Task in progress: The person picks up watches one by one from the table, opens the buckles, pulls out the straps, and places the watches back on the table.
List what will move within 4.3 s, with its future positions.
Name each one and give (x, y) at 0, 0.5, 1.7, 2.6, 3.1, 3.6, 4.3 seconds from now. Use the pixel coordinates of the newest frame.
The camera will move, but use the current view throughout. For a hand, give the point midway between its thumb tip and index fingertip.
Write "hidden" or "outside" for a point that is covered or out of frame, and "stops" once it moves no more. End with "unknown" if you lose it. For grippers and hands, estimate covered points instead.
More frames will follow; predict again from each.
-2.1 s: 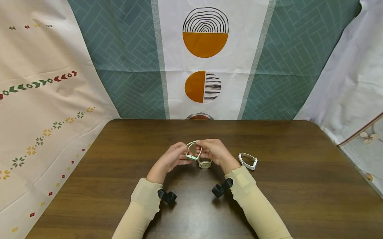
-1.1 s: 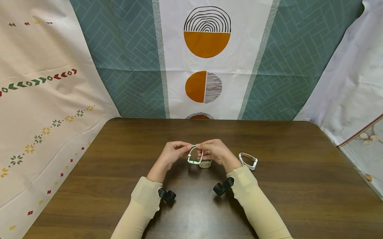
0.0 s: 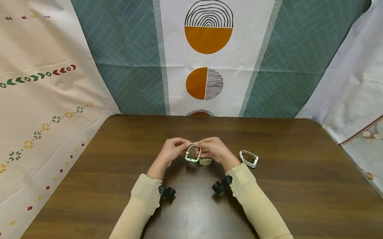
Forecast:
left hand: (188, 144) (188, 145) (189, 148) (193, 149) stops

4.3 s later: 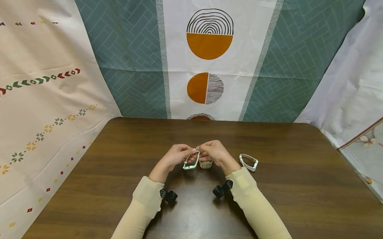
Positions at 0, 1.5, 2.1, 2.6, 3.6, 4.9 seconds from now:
right hand: (196, 150) (196, 148) (197, 146) (196, 149) (196, 142) (198, 138)

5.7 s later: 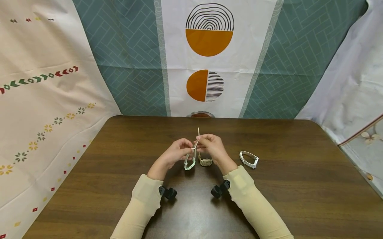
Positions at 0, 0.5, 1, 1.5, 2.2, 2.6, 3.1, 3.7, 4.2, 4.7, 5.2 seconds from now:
mint green watch: (190, 160) (190, 159) (186, 158) (185, 157) (183, 158) (182, 157) (180, 155) (178, 153) (170, 155) (166, 159) (164, 161)
left hand: (191, 150) (189, 148) (186, 145) (184, 144) (180, 141) (176, 139) (175, 138) (170, 137) (160, 142) (158, 147) (157, 149)
right hand: (195, 139) (193, 140) (188, 148) (186, 149) (187, 151) (188, 151) (190, 148) (185, 147) (177, 151) (173, 157) (171, 158)

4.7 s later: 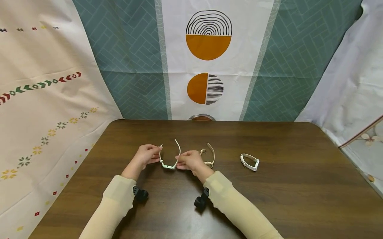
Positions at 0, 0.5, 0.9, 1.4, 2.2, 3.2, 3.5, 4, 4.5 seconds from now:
left hand: (160, 149) (159, 151) (159, 154) (159, 155) (157, 151) (180, 145) (192, 144) (214, 147) (231, 153)
right hand: (175, 159) (173, 160) (172, 161) (172, 162) (173, 158) (205, 147) (218, 144) (234, 143) (243, 145)

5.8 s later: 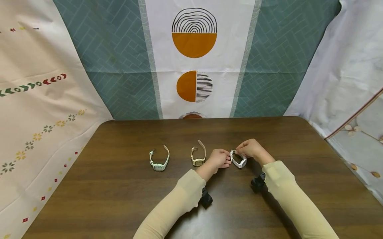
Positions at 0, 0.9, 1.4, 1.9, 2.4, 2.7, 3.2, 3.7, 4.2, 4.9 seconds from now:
white watch: (239, 160) (235, 162) (236, 162) (236, 161) (236, 160) (235, 161) (233, 162) (232, 165) stops

